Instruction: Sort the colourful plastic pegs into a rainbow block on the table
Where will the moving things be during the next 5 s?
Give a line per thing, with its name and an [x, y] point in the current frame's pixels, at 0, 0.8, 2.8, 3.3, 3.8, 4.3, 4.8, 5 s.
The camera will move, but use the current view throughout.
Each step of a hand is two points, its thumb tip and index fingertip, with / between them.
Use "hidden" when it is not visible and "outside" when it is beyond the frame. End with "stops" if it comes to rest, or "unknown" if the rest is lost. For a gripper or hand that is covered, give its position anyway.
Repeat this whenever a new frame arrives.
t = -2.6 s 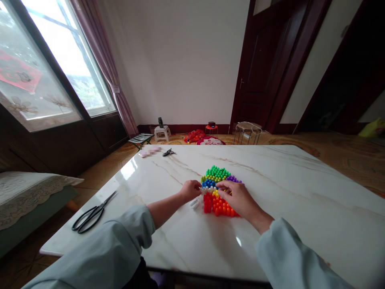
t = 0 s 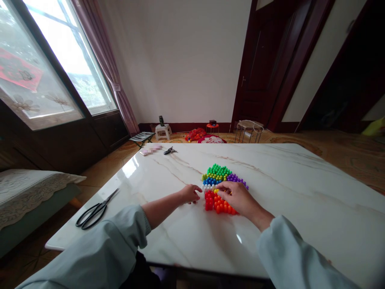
pile of colourful plastic pegs: [220, 189] [220, 189] [220, 189] [220, 189] [220, 189] [220, 189] [216, 192] [204, 194]
left hand: [197, 199]/[201, 193] [182, 202]/[183, 194] [188, 220]/[192, 202] [189, 223]/[188, 208] [188, 224]/[188, 209] [187, 223]/[188, 209] [203, 242]/[190, 206] [202, 239]/[188, 205]
right hand: [219, 192]/[214, 190] [219, 191]/[215, 190] [275, 251]/[261, 225] [268, 240]/[260, 222] [267, 244]/[272, 228] [268, 224]/[263, 222] [226, 184]/[225, 180] [206, 184]/[209, 180]

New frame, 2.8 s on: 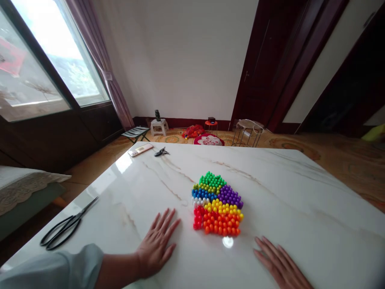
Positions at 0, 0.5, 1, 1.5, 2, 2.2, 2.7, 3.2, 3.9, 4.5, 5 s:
pile of colourful plastic pegs: [216, 206] [216, 206] [216, 206] [216, 206] [207, 208] [191, 210] [168, 205] [158, 211] [132, 231] [132, 247] [132, 247]
green peg piece: hidden hidden hidden hidden hidden hidden hidden [199, 166] [199, 166] [199, 166] [190, 165]
left hand: [173, 241]/[179, 220] [174, 245]/[175, 225] [173, 246]/[175, 226] [172, 243]/[175, 225] [188, 269]/[175, 227] [187, 266]/[174, 226] [181, 255]/[166, 224] [175, 248]/[163, 223] [170, 242]/[158, 223] [205, 175]/[203, 162] [193, 172]/[195, 170]
right hand: [269, 284]/[256, 252] [262, 269]/[254, 245] [260, 275]/[268, 261] [263, 251]/[258, 244] [219, 200]/[219, 191] [197, 199]/[200, 191] [223, 174]/[221, 173] [193, 180]/[193, 175] [186, 214]/[190, 199] [221, 223]/[221, 207] [222, 223]/[222, 206]

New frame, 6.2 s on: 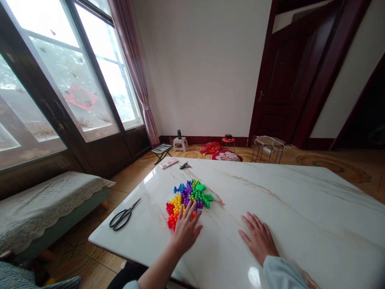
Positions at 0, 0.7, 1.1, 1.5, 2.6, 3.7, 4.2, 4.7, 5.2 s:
pile of colourful plastic pegs: [187, 202] [188, 199] [199, 188] [212, 177] [218, 178] [215, 176] [206, 174] [202, 183] [203, 185]
left hand: [199, 225]/[203, 212] [168, 206]/[162, 201] [193, 200]/[190, 195] [217, 199]/[217, 192] [207, 184]/[207, 180] [213, 201]/[215, 191] [208, 193]/[208, 188] [212, 199]/[210, 191] [209, 196]/[209, 189]
right hand: [242, 230]/[242, 218] [206, 205]/[215, 196] [202, 198]/[205, 192] [224, 199]/[227, 194] [223, 199]/[227, 187] [222, 203]/[219, 192] [230, 190]/[231, 185] [212, 190]/[214, 181] [212, 197]/[210, 182]

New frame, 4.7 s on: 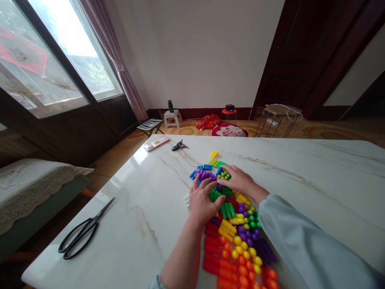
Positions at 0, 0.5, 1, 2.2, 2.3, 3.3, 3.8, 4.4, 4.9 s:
pile of colourful plastic pegs: [229, 218] [229, 223] [236, 243] [228, 230] [228, 227] [223, 224] [223, 228] [227, 222] [224, 217]
left hand: [223, 197]/[219, 184] [217, 192]/[216, 181] [210, 193]/[210, 186] outside/[244, 270] [230, 272]/[240, 246] [227, 272]/[215, 230] [224, 265]/[207, 228] [199, 178]/[196, 171] [211, 165]/[211, 171]
right hand: [219, 181]/[221, 167] [219, 191]/[215, 170] [279, 259]/[281, 232] [238, 270]/[230, 246] [235, 245]/[229, 231] [246, 224]/[244, 214] [263, 225]/[258, 205] [269, 250]/[262, 224] [271, 254]/[263, 225]

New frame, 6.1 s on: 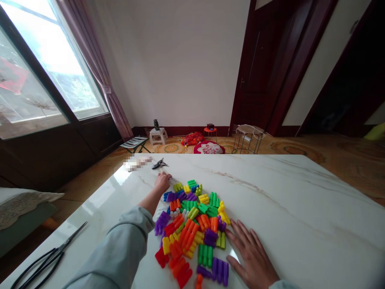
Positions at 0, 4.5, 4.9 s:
left hand: [170, 182]/[173, 177] outside/[190, 259] outside/[189, 256]

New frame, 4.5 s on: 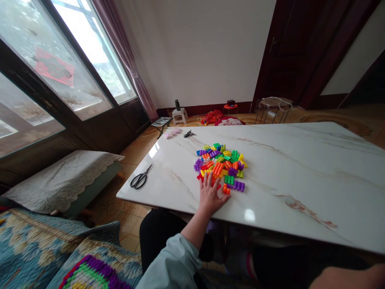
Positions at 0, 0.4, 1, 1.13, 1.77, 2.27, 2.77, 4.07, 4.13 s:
orange peg piece: hidden hidden [236, 164] [236, 164] [237, 161] [220, 155] hidden hidden hidden
left hand: [230, 196]/[221, 178] [227, 195]/[220, 177] [222, 188]/[214, 169] stops

